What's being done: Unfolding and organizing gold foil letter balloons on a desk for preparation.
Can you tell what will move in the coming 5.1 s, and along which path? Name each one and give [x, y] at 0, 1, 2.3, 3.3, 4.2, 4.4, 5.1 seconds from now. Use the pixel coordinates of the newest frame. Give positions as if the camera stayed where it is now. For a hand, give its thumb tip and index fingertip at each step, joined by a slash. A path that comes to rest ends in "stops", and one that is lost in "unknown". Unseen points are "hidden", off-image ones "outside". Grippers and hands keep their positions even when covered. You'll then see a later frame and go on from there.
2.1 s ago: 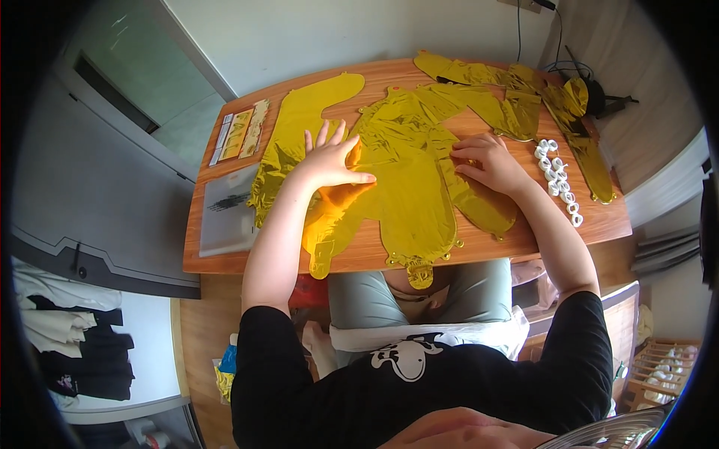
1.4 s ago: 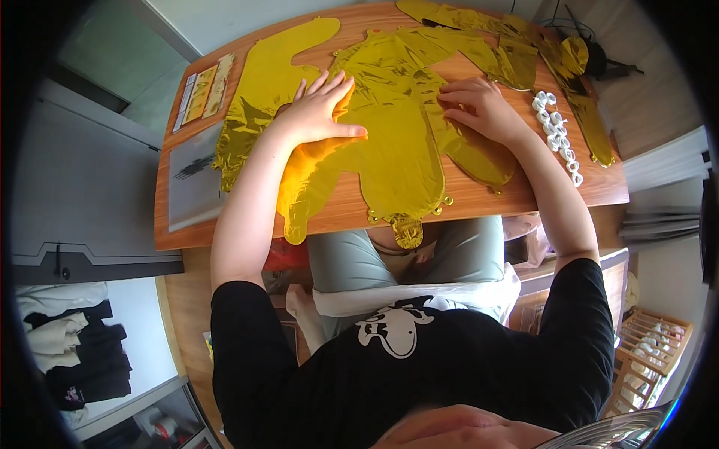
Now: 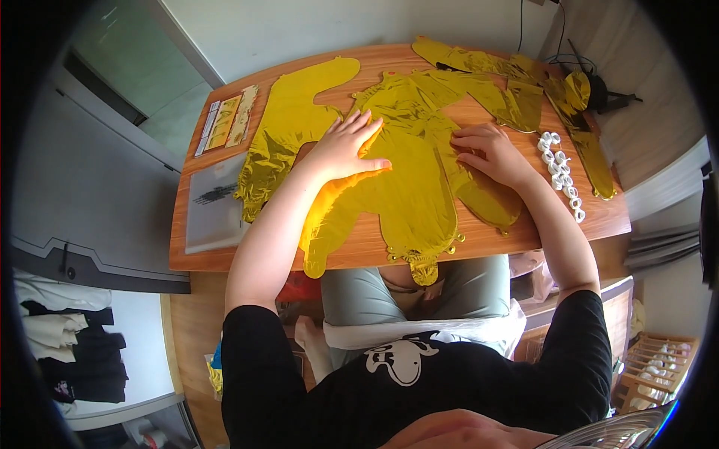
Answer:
right hand: [466, 158]/[459, 141] [459, 84]/[466, 80] [398, 74]/[392, 64] [391, 98]/[397, 78] [461, 127]/[475, 126] [476, 144]/[490, 147] [421, 151]/[411, 131]

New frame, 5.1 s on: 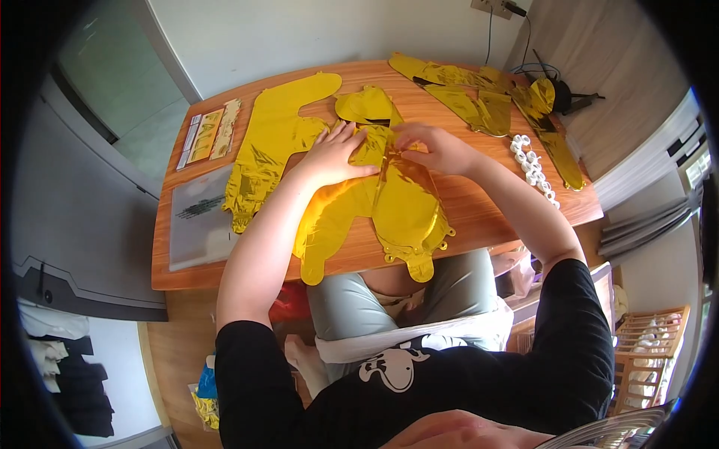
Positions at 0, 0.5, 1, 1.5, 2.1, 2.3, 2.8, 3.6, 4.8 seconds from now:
gold foil letter balloon: [384, 182] [383, 184] [380, 185] [379, 186] [375, 185] [369, 183] [368, 182] [363, 186] [368, 190]
right hand: [405, 158]/[393, 140] [401, 151]/[397, 131] [390, 155]/[390, 120] [385, 158]/[391, 120] [378, 163]/[388, 119] stops

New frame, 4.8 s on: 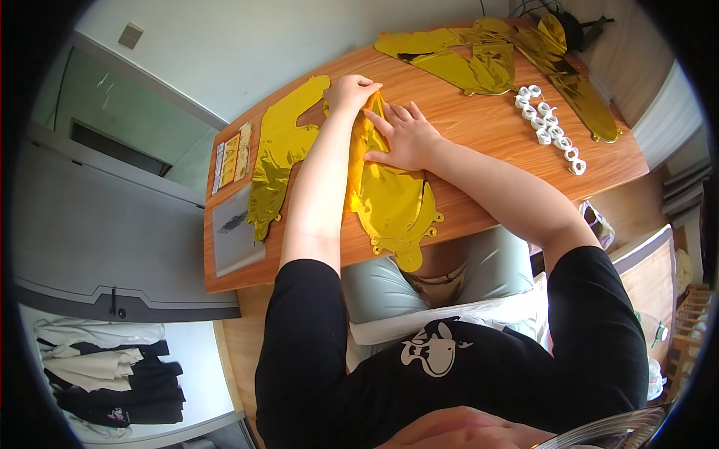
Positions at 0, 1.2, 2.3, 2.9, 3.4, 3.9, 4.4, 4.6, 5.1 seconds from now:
gold foil letter balloon: [380, 177] [359, 166] [357, 174] [354, 171] [356, 168] stops
left hand: [376, 85]/[365, 85] [404, 203]/[412, 184] [351, 204]/[376, 195] [362, 223]/[379, 218] [392, 207]/[409, 188] [381, 204]/[399, 186] [393, 211]/[389, 198] [396, 211]/[382, 178] [394, 218]/[370, 165]

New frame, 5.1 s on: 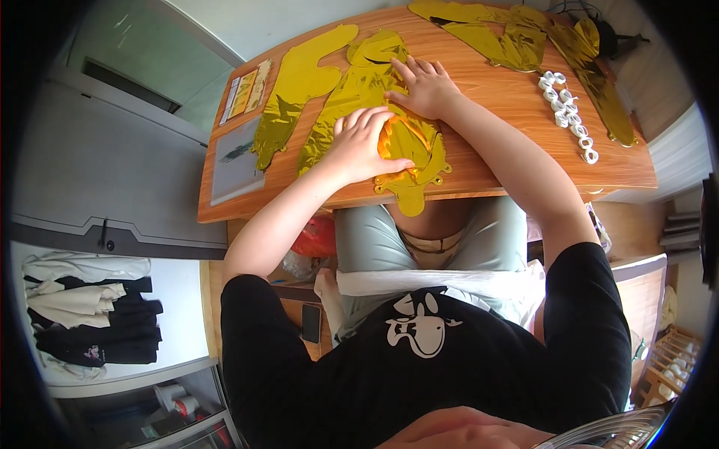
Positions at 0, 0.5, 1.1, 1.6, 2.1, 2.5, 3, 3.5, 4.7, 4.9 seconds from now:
gold foil letter balloon: [380, 106] [385, 112] [381, 111] [377, 114] [374, 121] [376, 119] [402, 121] [408, 118] [412, 118] [415, 119]
left hand: [405, 164]/[391, 109] [405, 167]/[371, 87] [410, 177]/[404, 125] [411, 187]/[391, 128] [309, 175]/[290, 165] [306, 152]/[289, 137] [407, 118]/[405, 73] [381, 113]/[369, 75] [387, 119]/[376, 78] [388, 120]/[379, 80]

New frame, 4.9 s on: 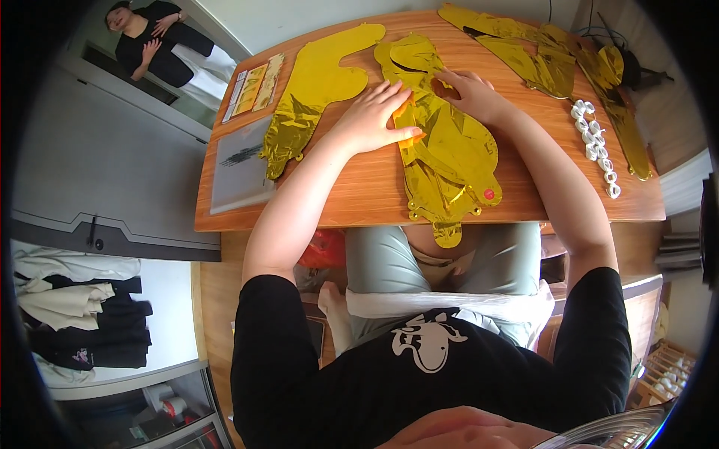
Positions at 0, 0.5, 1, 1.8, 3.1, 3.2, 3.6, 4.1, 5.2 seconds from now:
gold foil letter balloon: [442, 135] [439, 132] [438, 132] [434, 127] [429, 124] [431, 124] [430, 122] [438, 121] [433, 147]
left hand: [415, 134]/[406, 88] [422, 134]/[406, 85] [426, 137]/[411, 89] [417, 130]/[406, 86] [391, 124]/[384, 65] [392, 124]/[384, 63] [390, 126]/[381, 59] [418, 118]/[421, 85] [434, 137]/[429, 89]
right hand: [442, 98]/[435, 73] [442, 99]/[438, 70] [444, 88]/[439, 69] [431, 170]/[410, 159] [420, 179]/[405, 168] [420, 178]/[406, 168] [419, 179]/[403, 168] [421, 177]/[405, 166] [456, 108]/[453, 93]

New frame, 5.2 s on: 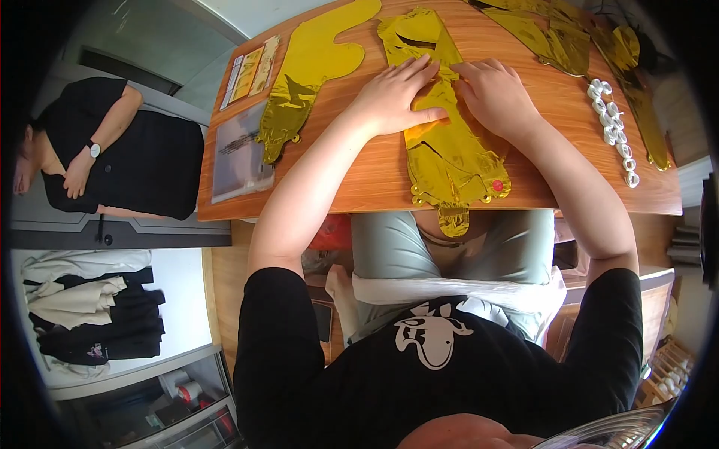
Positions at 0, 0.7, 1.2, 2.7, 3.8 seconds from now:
gold foil letter balloon: [440, 126] [449, 115] [450, 112] [447, 111] [441, 114]
left hand: [441, 115]/[434, 63] [447, 129]/[437, 68] unknown
right hand: [464, 83]/[460, 67] [482, 99]/[474, 70] [491, 123]/[484, 93] [493, 134]/[478, 128] [470, 150]/[458, 142]

